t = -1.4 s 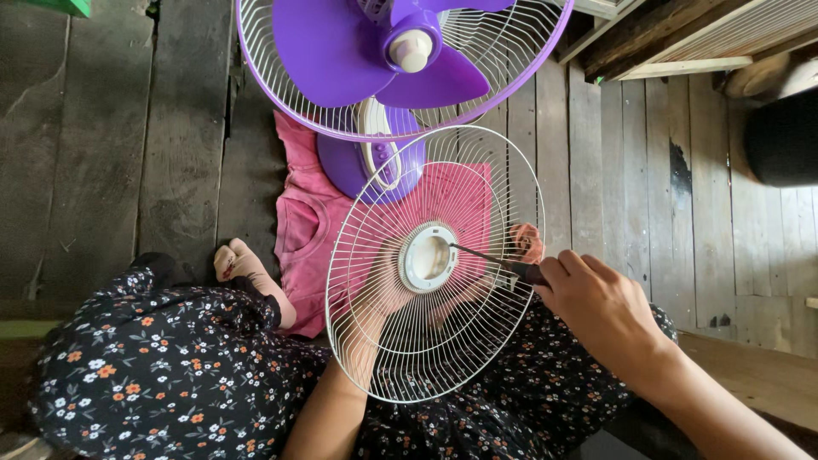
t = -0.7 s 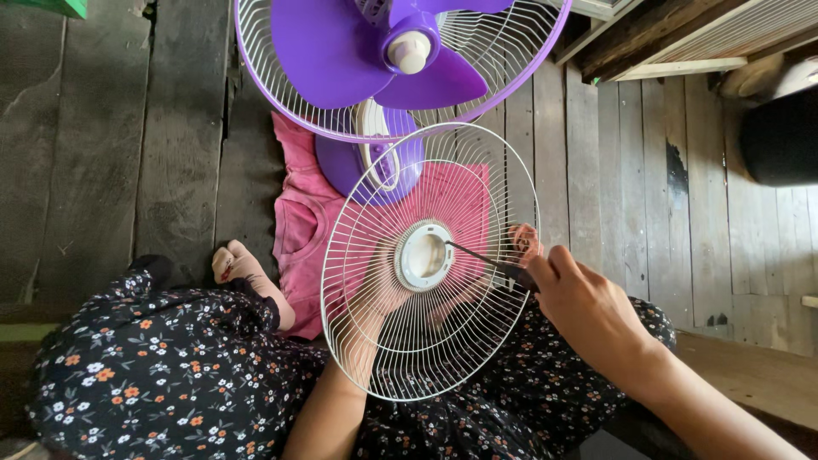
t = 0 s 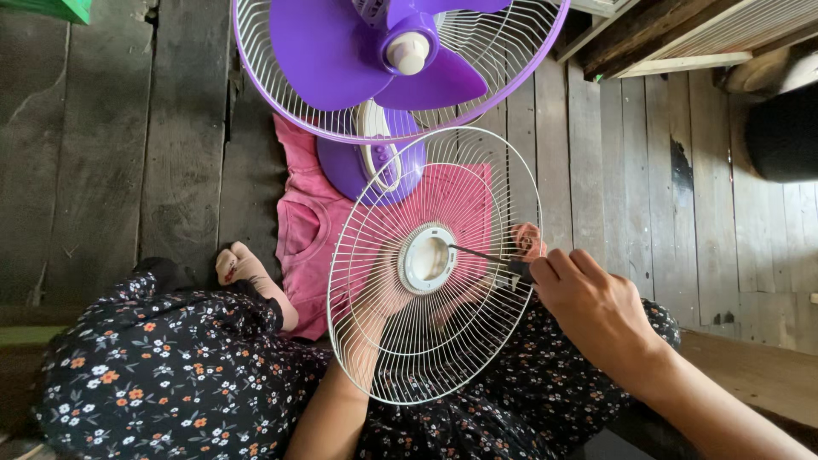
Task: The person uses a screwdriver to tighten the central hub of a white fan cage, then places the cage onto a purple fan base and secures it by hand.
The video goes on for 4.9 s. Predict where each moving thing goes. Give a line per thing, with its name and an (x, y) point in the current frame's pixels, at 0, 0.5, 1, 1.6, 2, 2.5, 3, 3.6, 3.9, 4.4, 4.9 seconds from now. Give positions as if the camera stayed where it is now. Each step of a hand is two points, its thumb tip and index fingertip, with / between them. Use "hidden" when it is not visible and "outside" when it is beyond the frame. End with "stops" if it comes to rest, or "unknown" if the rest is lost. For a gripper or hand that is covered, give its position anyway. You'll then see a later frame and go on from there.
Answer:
right hand: (544, 283)/(544, 268) (557, 284)/(544, 264) (540, 296)/(548, 276) (528, 296)/(537, 271) (548, 282)/(537, 265) (542, 300)/(536, 263) (526, 294)/(528, 269) (542, 291)/(525, 265) (524, 289)/(534, 277) (535, 290)/(522, 263) (525, 295)/(524, 270)

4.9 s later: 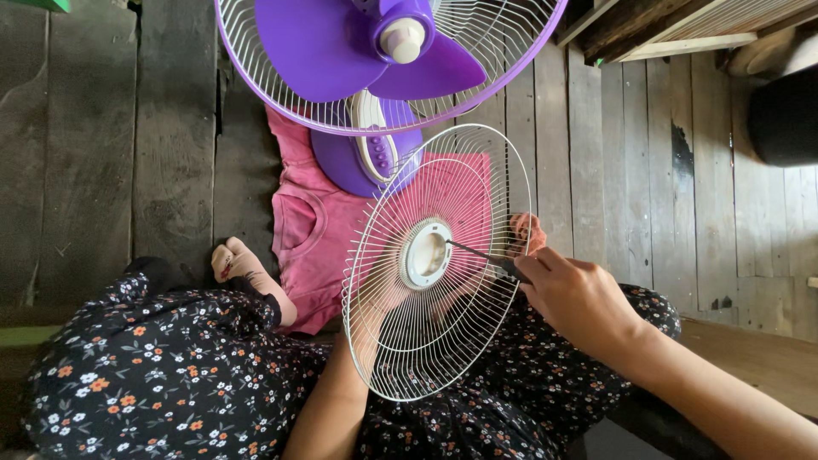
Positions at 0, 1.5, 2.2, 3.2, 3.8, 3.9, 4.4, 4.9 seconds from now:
white wire fan cage: (428, 256) (399, 250) (404, 257) (421, 265) (420, 266) (420, 265) hidden hidden
black-handled screwdriver: (493, 259) (552, 240) (554, 229) (564, 206) (556, 196) (556, 194) (559, 198) (489, 218)
left hand: (405, 235)/(431, 226) (362, 235)/(402, 218) unknown
right hand: (525, 290)/(525, 265) (519, 263)/(532, 253) (524, 262)/(534, 231) (540, 243)/(542, 223) (538, 237)/(537, 214) (538, 234)/(540, 213) (547, 215)/(542, 213) (475, 228)/(475, 226)

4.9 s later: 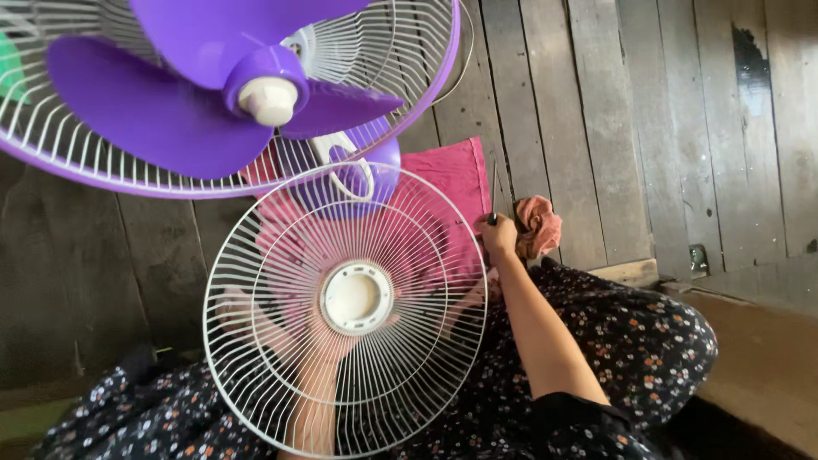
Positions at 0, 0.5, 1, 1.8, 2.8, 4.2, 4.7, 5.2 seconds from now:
black-handled screwdriver: (493, 210) (468, 215) (476, 214) (504, 251) (410, 282) (402, 292) (381, 269) (367, 266)
right hand: (478, 224)/(479, 221) (461, 229)/(464, 226) (465, 224)/(467, 224) (471, 274)/(465, 270) (394, 315)/(391, 308) (380, 325)/(379, 297) (384, 293)/(385, 271) (380, 286)/(376, 256)

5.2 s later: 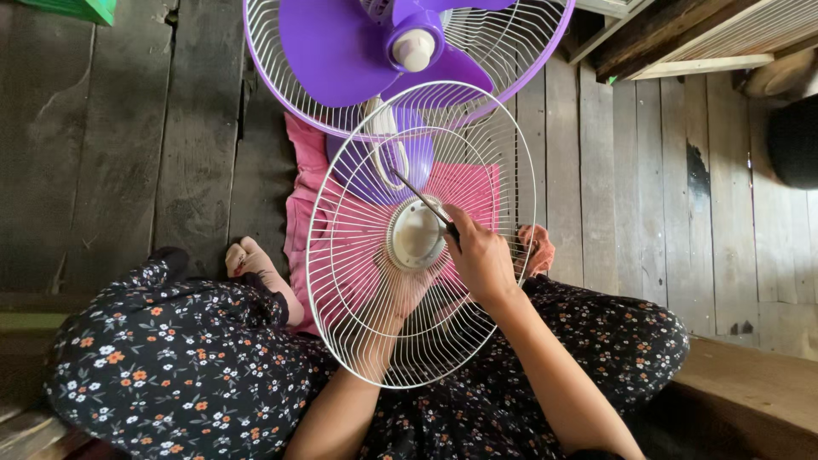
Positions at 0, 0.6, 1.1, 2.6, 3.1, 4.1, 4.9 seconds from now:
white wire fan cage: (418, 234) (423, 234) (425, 235) (423, 233) (423, 235) (426, 251) (428, 253)
black-handled screwdriver: (438, 215) (454, 213) (453, 215) (452, 223) (450, 226) (461, 224) (455, 228)
left hand: (380, 241)/(418, 225) (395, 240)/(424, 226) (403, 242)/(427, 227) (400, 243)/(429, 231) (394, 236)/(426, 226) (409, 247)/(428, 234) (415, 254)/(428, 237)
right hand: (445, 233)/(449, 207) (450, 234)/(460, 212) (450, 234)/(458, 219) (450, 235)/(456, 228) stops

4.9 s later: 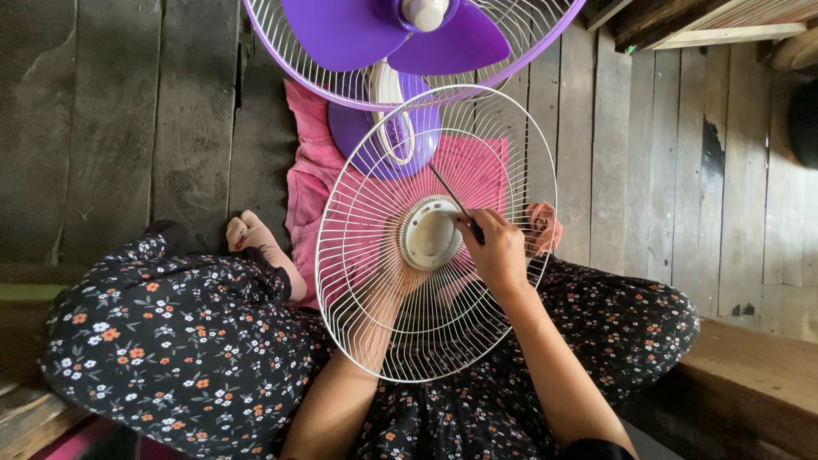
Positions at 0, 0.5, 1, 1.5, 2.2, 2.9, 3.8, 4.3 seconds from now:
black-handled screwdriver: (463, 210) (460, 210) (491, 216) (527, 224) (506, 229) (495, 228) stops
left hand: (419, 235)/(432, 217) (421, 234)/(433, 215) (412, 230)/(432, 214) (398, 213)/(429, 206) (399, 213)/(429, 207) (403, 211)/(438, 207) (409, 214)/(436, 210) (410, 214)/(437, 211)
right hand: (460, 223)/(466, 215) (459, 222)/(466, 213) (471, 227)/(486, 209) (529, 254)/(532, 224) (554, 245)/(540, 217) (549, 238)/(523, 212) (534, 253)/(541, 224) (535, 259)/(543, 227)

